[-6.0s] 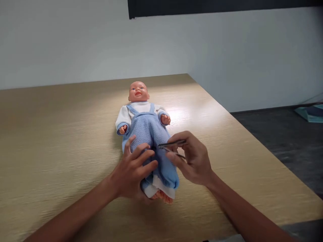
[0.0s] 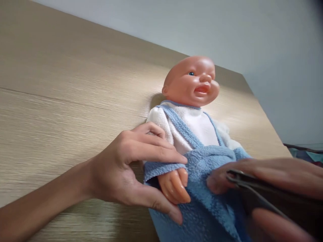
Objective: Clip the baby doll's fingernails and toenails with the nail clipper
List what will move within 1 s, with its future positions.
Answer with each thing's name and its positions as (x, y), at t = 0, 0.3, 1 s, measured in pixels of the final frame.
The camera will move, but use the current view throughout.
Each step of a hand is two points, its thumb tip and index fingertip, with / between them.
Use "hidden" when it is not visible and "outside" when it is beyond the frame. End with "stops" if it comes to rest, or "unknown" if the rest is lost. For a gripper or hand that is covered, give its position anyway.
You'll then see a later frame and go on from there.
baby doll in blue overalls: (204, 165) (203, 176) (247, 236)
metal nail clipper: hidden (264, 157) (266, 139)
left hand: (182, 221)/(188, 169) (178, 221)/(183, 164) outside/(230, 236)

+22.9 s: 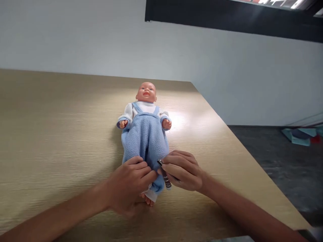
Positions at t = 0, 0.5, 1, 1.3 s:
baby doll in blue overalls: (145, 134) (149, 134) (153, 133) (153, 136)
metal nail clipper: (165, 173) (180, 152) (183, 130) (172, 128)
left hand: (154, 208)/(152, 181) (168, 213)/(165, 180) (167, 205)/(160, 170) (157, 142)/(156, 136)
right hand: (163, 170)/(163, 170) (171, 154)/(179, 149) (174, 130)/(178, 125) (163, 132)/(167, 127)

